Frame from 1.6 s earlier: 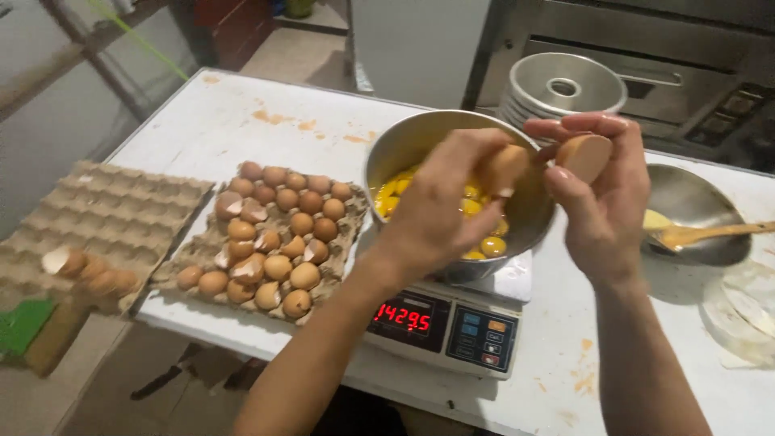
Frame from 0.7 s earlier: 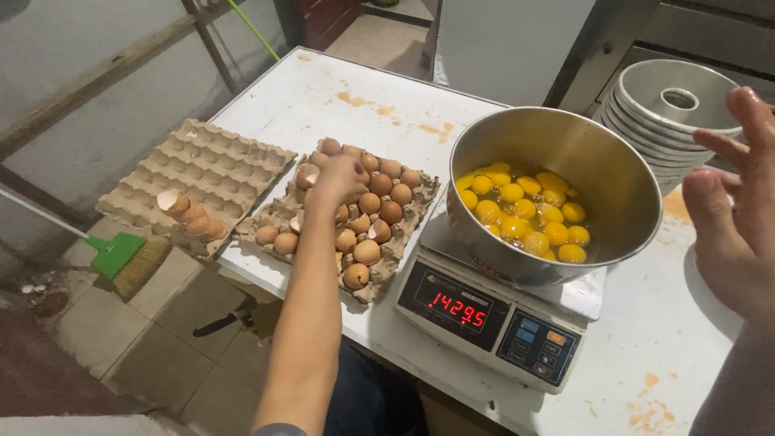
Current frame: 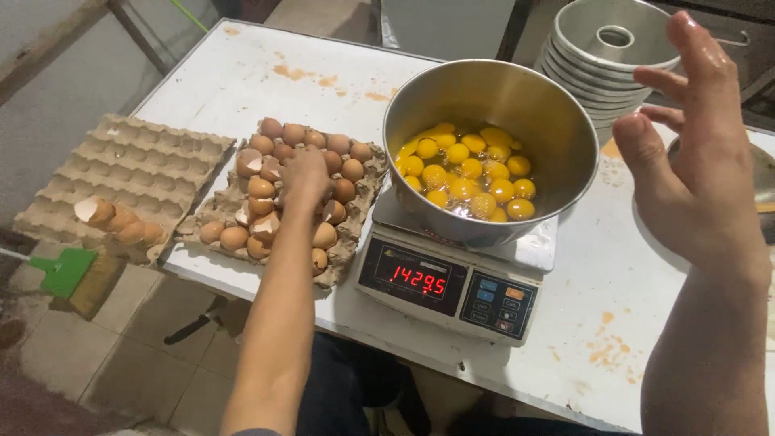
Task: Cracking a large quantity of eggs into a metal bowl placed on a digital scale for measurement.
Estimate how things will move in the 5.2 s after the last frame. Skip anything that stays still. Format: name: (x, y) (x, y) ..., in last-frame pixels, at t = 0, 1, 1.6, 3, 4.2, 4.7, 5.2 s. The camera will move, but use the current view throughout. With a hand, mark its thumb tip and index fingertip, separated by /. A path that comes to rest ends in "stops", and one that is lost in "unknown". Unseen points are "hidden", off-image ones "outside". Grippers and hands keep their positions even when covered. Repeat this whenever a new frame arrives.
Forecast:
brown egg: (317, 187) (566, 143) (615, 132) (552, 125) (552, 121) (517, 117) (525, 112)
left hand: (320, 168)/(292, 140) (538, 128)/(532, 102) (522, 128)/(516, 96) (532, 157)/(534, 109) (512, 149)/(535, 98) (458, 129)/(466, 78) (517, 154)/(530, 68)
right hand: (623, 117)/(677, 23) (527, 172)/(550, 112) (600, 150)/(603, 105) (540, 160)/(575, 114) (548, 161)/(588, 92) (575, 149)/(600, 79) (536, 145)/(573, 59)

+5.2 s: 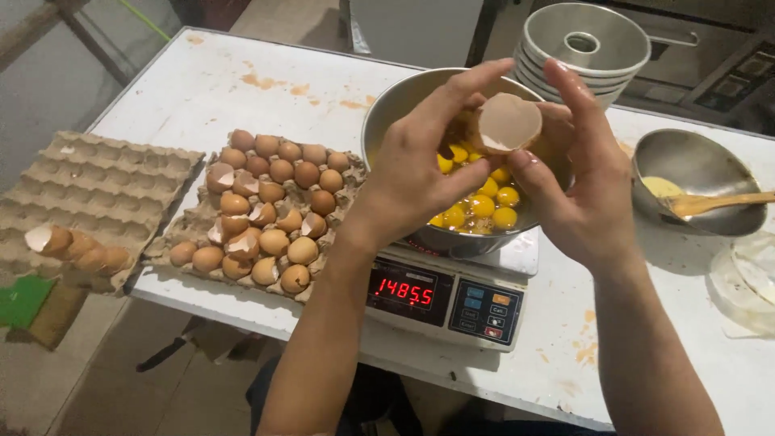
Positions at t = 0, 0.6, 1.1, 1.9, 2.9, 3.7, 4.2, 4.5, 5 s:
brown egg: (507, 124) (289, 184) hidden hidden (298, 197) stops
brown egg: (322, 201) (322, 201) (322, 195) (399, 108) (599, 127) (530, 143) (529, 150) (526, 149) (523, 146)
left hand: (499, 162)/(508, 76) (290, 182)/(276, 147) (323, 183)/(323, 177) (394, 127)/(375, 81) (503, 139)/(494, 87) (521, 171)/(523, 110) (510, 177)/(534, 121) (507, 180)/(529, 117) (495, 174)/(524, 118)
right hand: (517, 153)/(549, 67) (544, 144)/(595, 49) (567, 139)/(634, 35) (537, 168)/(606, 56) (581, 153)/(591, 103) (530, 178)/(528, 114) (530, 174)/(527, 115) (519, 178)/(527, 114) (549, 176)/(524, 113)

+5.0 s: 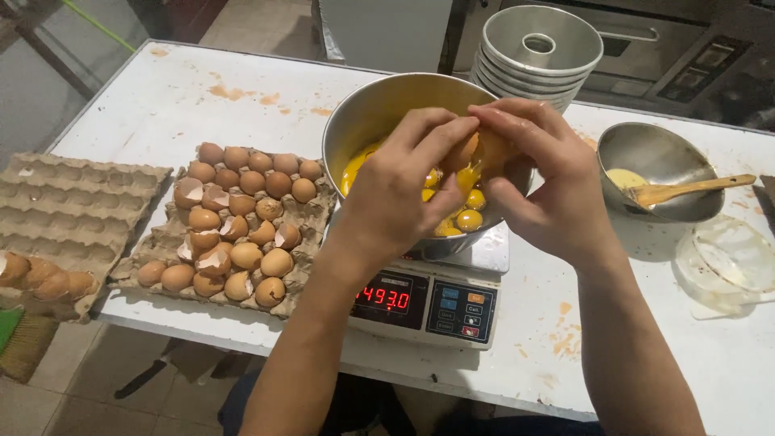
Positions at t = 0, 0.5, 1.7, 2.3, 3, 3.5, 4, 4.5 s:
brown egg: (475, 148) (477, 144) (497, 135) (497, 184) (289, 208) (296, 211) stops
brown egg: (277, 184) (277, 184) (277, 184) (277, 184) (269, 170) (263, 160) (477, 148) (573, 112)
left hand: (452, 176)/(474, 120) (440, 171)/(462, 110) (455, 168)/(478, 120) (505, 208)/(514, 135) (275, 177)/(279, 174) (270, 153)/(259, 148) (466, 155)/(450, 120) (465, 156)/(445, 93)
right hand: (504, 175)/(474, 114) (536, 141)/(500, 113) (497, 143)/(511, 96) (520, 189)/(499, 75) (568, 135)/(580, 40) (561, 117)/(602, 47) (485, 187)/(500, 103) (550, 138)/(573, 81)

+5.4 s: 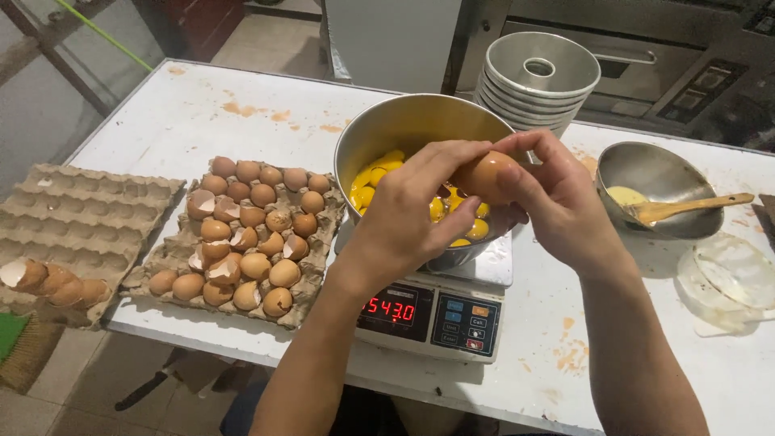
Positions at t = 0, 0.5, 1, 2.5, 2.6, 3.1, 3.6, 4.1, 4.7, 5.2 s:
brown egg: (489, 177) (491, 170) (478, 156) (484, 171) (422, 137) (274, 192) hidden hidden (289, 196) (289, 196)
light brown egg: (294, 178) (294, 178) (294, 178) (294, 178) (294, 178) (294, 178) (294, 178) (294, 177) (489, 167) (585, 129)
left hand: (480, 203)/(489, 147) (465, 197)/(484, 142) (435, 180)/(450, 124) (476, 200)/(478, 131) (417, 173)/(406, 112) (277, 176)/(266, 171) (295, 171)/(297, 174) (300, 174)/(290, 165) (482, 174)/(474, 136) (492, 170)/(469, 113)
right hand: (505, 173)/(495, 155) (500, 200)/(479, 143) (522, 172)/(493, 135) (513, 204)/(503, 118) (515, 195)/(511, 108) (524, 172)/(536, 89) (544, 163)/(564, 80) (544, 162)/(567, 82) (501, 202)/(533, 109) (562, 153)/(588, 97)

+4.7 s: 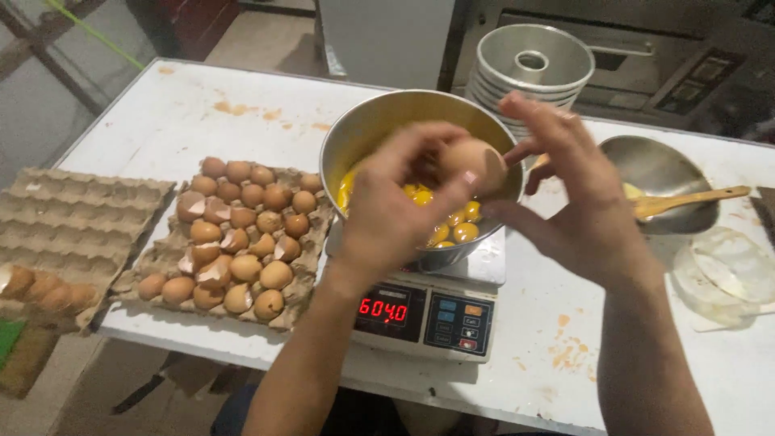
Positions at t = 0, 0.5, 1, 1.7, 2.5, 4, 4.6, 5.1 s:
light brown egg: (471, 166) (571, 124) (529, 147) (480, 165) (427, 137) (174, 230) stops
light brown egg: (311, 183) (311, 183) (311, 183) (311, 183) (311, 183) (311, 183) (312, 177) (304, 159)
left hand: (464, 173)/(455, 134) (473, 170)/(450, 110) (468, 181)/(481, 124) (457, 194)/(477, 138) (384, 150)/(370, 95) (184, 228)/(155, 210) (318, 176)/(313, 171) (306, 157)/(302, 156)
right hand: (486, 201)/(514, 105) (547, 150)/(572, 92) (527, 169)/(522, 112) (490, 185)/(483, 136) (501, 173)/(495, 123) (550, 168)/(561, 99) (551, 142)/(552, 74) (576, 148)/(585, 73)

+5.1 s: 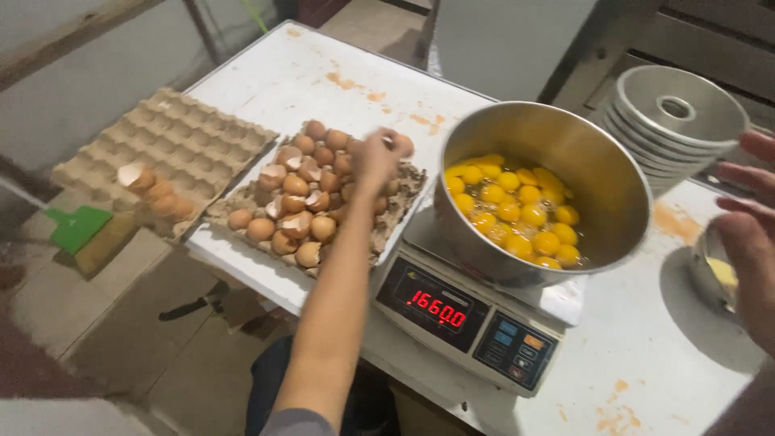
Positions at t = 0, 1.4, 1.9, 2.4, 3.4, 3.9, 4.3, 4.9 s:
light brown egg: (401, 147) (695, 192) (634, 208) (603, 203) (649, 171) (620, 179) (519, 130) (401, 168)
left hand: (403, 145)/(399, 143) (581, 194)/(581, 158) (605, 236)/(644, 172) (582, 222)/(608, 178) (546, 184)/(588, 139) (562, 206)/(577, 150) (499, 167)/(521, 116) (397, 180)/(390, 160)
right hand: (733, 211)/(770, 135) (660, 220)/(686, 164) (640, 224)/(646, 187) (606, 229)/(615, 181) (677, 199)/(717, 143) (640, 211)/(715, 162) (613, 228)/(674, 143) (655, 210)/(729, 134)

